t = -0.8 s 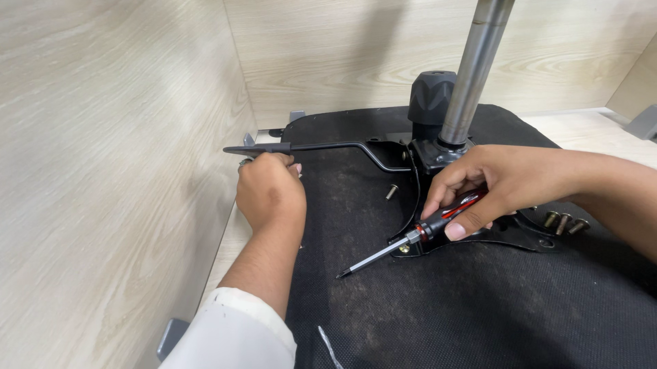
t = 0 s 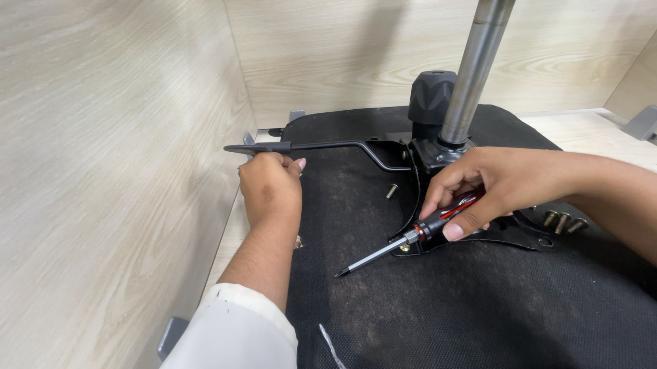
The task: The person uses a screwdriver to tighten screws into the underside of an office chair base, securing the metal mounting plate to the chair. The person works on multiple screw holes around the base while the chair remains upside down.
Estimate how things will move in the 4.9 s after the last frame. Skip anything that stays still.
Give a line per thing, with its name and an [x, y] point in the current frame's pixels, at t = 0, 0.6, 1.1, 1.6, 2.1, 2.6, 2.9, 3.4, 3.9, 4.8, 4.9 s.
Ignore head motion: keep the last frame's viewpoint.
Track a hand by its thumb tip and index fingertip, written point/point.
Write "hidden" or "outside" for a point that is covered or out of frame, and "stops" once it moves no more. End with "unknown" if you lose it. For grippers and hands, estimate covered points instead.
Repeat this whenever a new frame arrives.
black and red screwdriver: [420, 233] [420, 231] [419, 231] [419, 232] [419, 231] [419, 233] [418, 232] [417, 232] [417, 231] [405, 218] [404, 217]
left hand: [303, 167]/[297, 177] [299, 170]/[304, 155] [303, 167]/[293, 163] [297, 171]/[298, 158] [300, 171]/[293, 168] [311, 166]/[299, 165] [296, 169]/[304, 163] [304, 164]/[296, 160] [312, 161]/[294, 155] [326, 134]/[310, 175] [326, 134]/[309, 172]
right hand: [447, 238]/[425, 224] [445, 239]/[419, 224] [443, 239]/[419, 223] [443, 239]/[419, 223] [443, 238]/[421, 224] [443, 239]/[419, 227] [444, 238]/[420, 225] [442, 237]/[420, 225] [441, 238]/[420, 225] [422, 242]/[430, 221] [423, 241]/[429, 221]

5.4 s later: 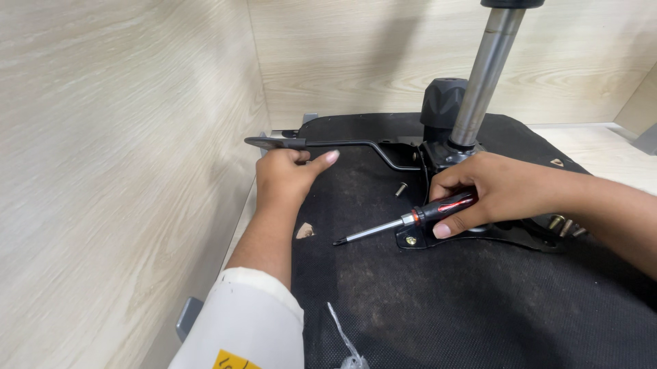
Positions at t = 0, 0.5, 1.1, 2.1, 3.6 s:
left hand: [335, 155]/[309, 163] [317, 167]/[312, 163] [317, 169]/[311, 172] [306, 160]/[252, 151] [282, 156]/[271, 137]

